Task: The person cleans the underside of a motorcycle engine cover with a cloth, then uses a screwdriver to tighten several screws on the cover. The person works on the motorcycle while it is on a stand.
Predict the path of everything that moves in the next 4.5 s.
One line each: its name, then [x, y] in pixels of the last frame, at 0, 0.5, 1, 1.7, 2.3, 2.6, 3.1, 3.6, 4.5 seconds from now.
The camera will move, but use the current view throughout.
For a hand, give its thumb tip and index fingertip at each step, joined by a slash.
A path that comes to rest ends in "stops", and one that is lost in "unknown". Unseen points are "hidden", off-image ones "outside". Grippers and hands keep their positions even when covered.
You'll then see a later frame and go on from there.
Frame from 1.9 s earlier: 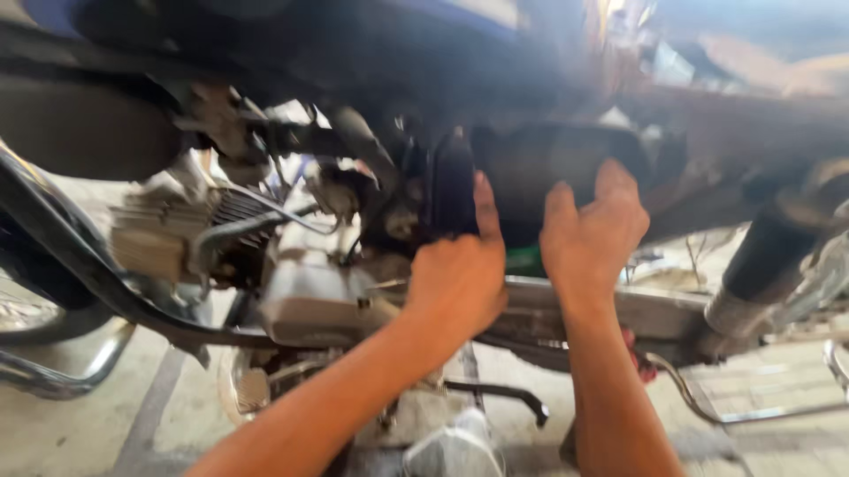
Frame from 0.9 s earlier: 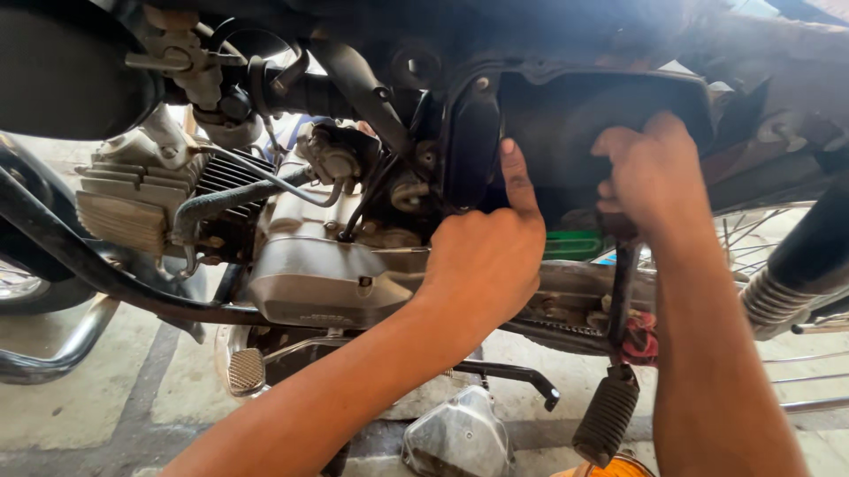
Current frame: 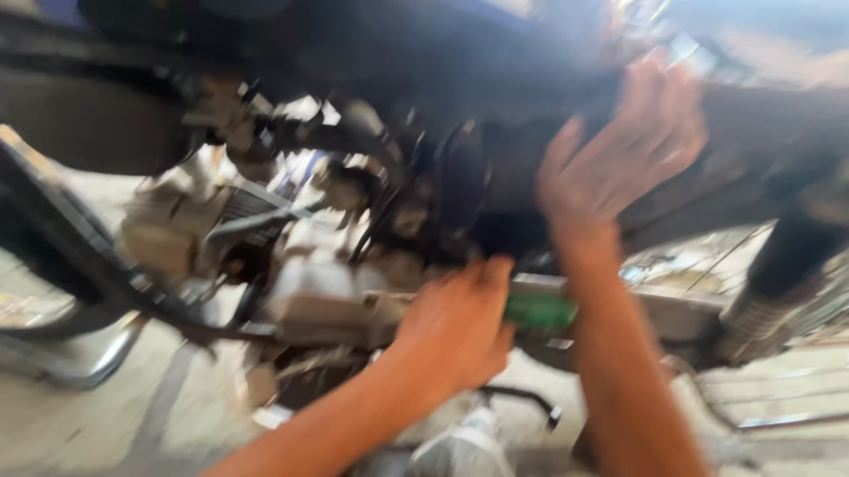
grey-black plastic engine cover: [462, 450] [462, 450] [456, 467] outside [546, 382] [520, 303] [614, 388] [582, 386] [598, 366]
pink and grey cloth: hidden hidden hidden [395, 467] [578, 328] [605, 287] [626, 251] [649, 260] [577, 266]
green-handled screwdriver: [520, 309] [514, 470] hidden hidden hidden hidden hidden hidden hidden
left hand: [499, 315]/[495, 275] outside outside [406, 437]/[382, 428] [595, 296]/[623, 279] [631, 412]/[660, 334] [556, 268]/[603, 213] [622, 343]/[639, 272] [566, 319]/[565, 253]
right hand: [586, 94]/[671, 39] outside/[501, 447] [476, 470]/[526, 475] [608, 453]/[587, 451] [639, 366]/[593, 341] [647, 385]/[617, 361] [742, 454]/[707, 425] [669, 405]/[634, 367] [656, 383]/[643, 358]

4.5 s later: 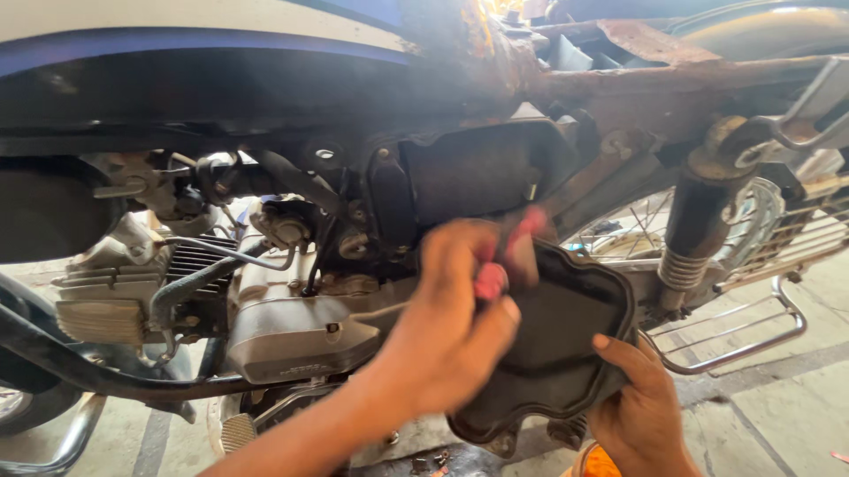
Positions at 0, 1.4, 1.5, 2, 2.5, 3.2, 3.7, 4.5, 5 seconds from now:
grey-black plastic engine cover: [544, 344] [521, 355] [552, 345] [512, 318] [515, 322] [565, 312] [566, 316] [542, 296] [551, 296]
pink and grey cloth: [507, 258] [554, 239] [486, 236] [617, 293] [580, 306] [492, 224] [465, 283] [491, 292] [432, 260]
left hand: [507, 309]/[495, 249] [513, 282]/[534, 258] [473, 262]/[494, 234] [601, 335]/[616, 308] [576, 314]/[571, 286] [473, 278]/[489, 245] [464, 278]/[452, 274] [470, 327]/[473, 312] [435, 274]/[429, 240]
right hand: [610, 344]/[596, 324] [587, 354]/[599, 297] [603, 344]/[616, 298] [636, 322]/[615, 305] [630, 304]/[614, 272] [642, 301]/[665, 272] [647, 304]/[671, 282] [607, 301]/[623, 277] [623, 297]/[631, 270]

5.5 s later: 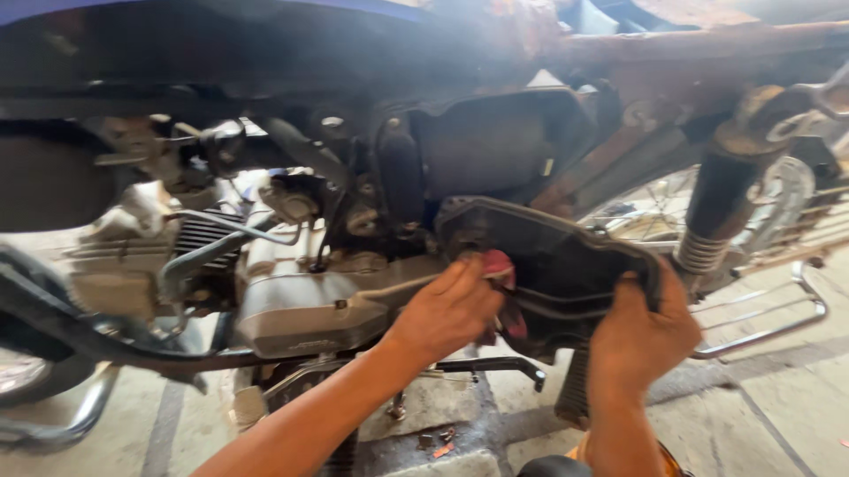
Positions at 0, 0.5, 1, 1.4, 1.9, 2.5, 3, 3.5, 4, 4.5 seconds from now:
grey-black plastic engine cover: [550, 276] [558, 279] [557, 283] [559, 293] [558, 283] [641, 240] [597, 228] [615, 256] [622, 252] [577, 229]
pink and grey cloth: [499, 285] [468, 211] [482, 238] [510, 264] [513, 242] [483, 193] [503, 161] [502, 268] [642, 452] [416, 317]
left hand: [481, 310]/[486, 292] [451, 227]/[435, 180] [483, 258]/[487, 225] [484, 277]/[472, 255] [503, 240]/[513, 170] [460, 178]/[479, 130] [487, 178]/[482, 125] [504, 262]/[473, 273] [623, 450]/[642, 357] [472, 330]/[462, 296]
right hand: [626, 275]/[633, 252] [632, 277]/[634, 256] [624, 278]/[631, 261] [636, 278]/[642, 256] [617, 276]/[618, 259] [704, 292]/[721, 269] [662, 294]/[687, 261] [695, 307]/[723, 285] [691, 337]/[782, 287] [668, 258]/[634, 207]

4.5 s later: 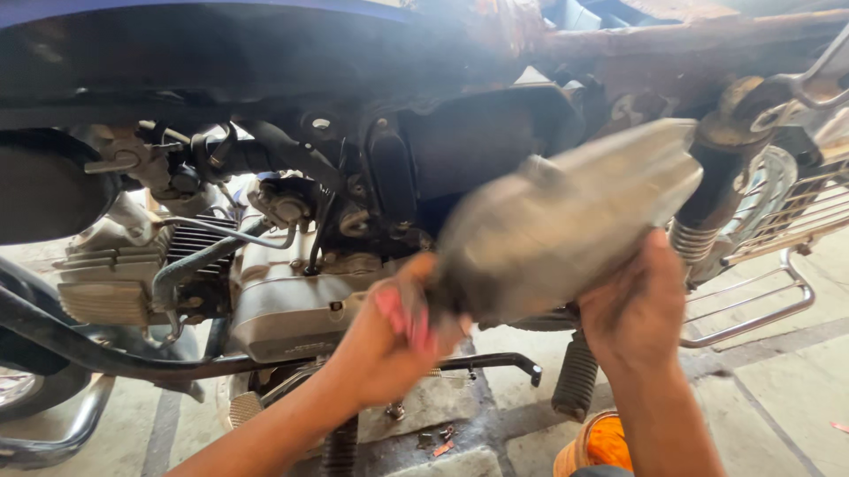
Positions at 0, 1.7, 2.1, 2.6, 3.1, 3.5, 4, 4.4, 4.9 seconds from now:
grey-black plastic engine cover: [568, 223] [500, 166] [486, 168] [491, 163] [515, 157] [511, 160] [511, 153] [465, 232] [465, 232]
pink and grey cloth: [411, 315] [370, 196] [366, 198] [359, 192] [380, 191] [387, 189] [400, 185] [496, 169] [472, 430]
left hand: [468, 326]/[456, 293] [420, 212]/[327, 165] [412, 212]/[340, 178] [353, 198]/[337, 185] [366, 200]/[355, 173] [368, 205]/[359, 174] [371, 200]/[361, 165] [458, 222]/[435, 148] outside/[336, 463]

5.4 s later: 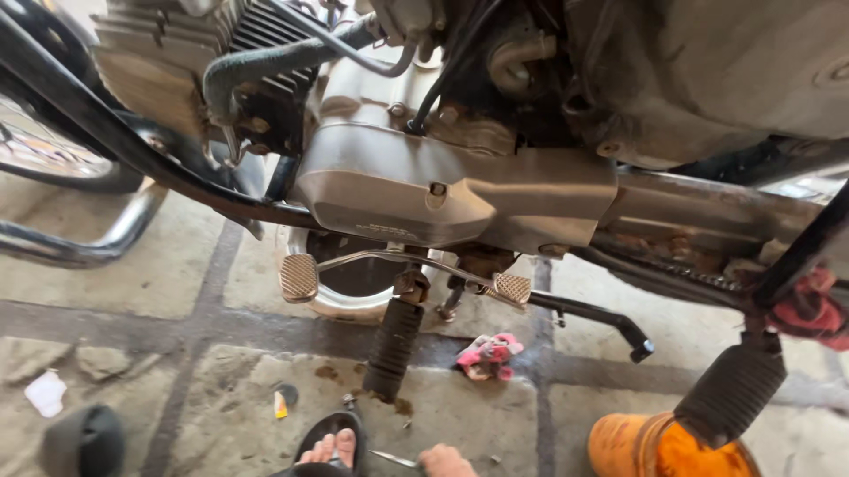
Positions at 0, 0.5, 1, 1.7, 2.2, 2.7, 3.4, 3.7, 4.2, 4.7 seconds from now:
pink and grey cloth: [488, 356] [488, 356] [493, 407] [472, 473] stops
green-handled screwdriver: [414, 465] [501, 450] [513, 459] [526, 399] [456, 470] [518, 445] [532, 368] [513, 343] [512, 343] [532, 362]
bunch of small screws: [494, 355] [494, 355] [494, 355] [494, 355] [494, 355] [494, 355] [494, 355] [494, 355] [505, 353] [512, 357]
left hand: [269, 471]/[262, 448] [430, 410]/[440, 367] [465, 410]/[469, 388] [405, 439]/[410, 429] [476, 360]/[480, 351] [492, 365]/[489, 348] [473, 339]/[474, 337] [467, 354]/[464, 348] [485, 354]/[480, 350] [486, 353]/[482, 355]
right hand: [423, 458]/[424, 447] [497, 460]/[511, 456] [500, 452]/[504, 452] [507, 397]/[513, 391] outside/[466, 470] [501, 455]/[503, 433] [512, 369]/[520, 366] [502, 349]/[511, 349] [500, 353]/[509, 349] [503, 360]/[508, 361]

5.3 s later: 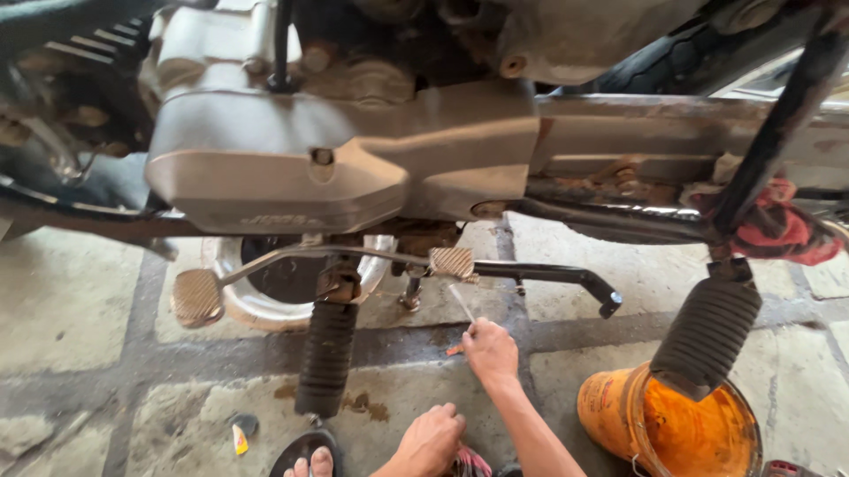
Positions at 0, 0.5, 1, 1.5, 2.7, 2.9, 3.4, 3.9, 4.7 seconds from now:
green-handled screwdriver: [472, 321] [491, 360] [585, 234] [839, 87] outside outside outside [770, 107] outside
left hand: [457, 442]/[456, 433] [474, 341]/[489, 346] [548, 118]/[539, 174] outside outside outside outside outside/[619, 62] outside
right hand: [466, 332]/[473, 333] [472, 371]/[469, 355] [552, 236]/[540, 222] [771, 178]/[739, 199] outside outside outside [836, 78]/[740, 167] outside/[832, 71]

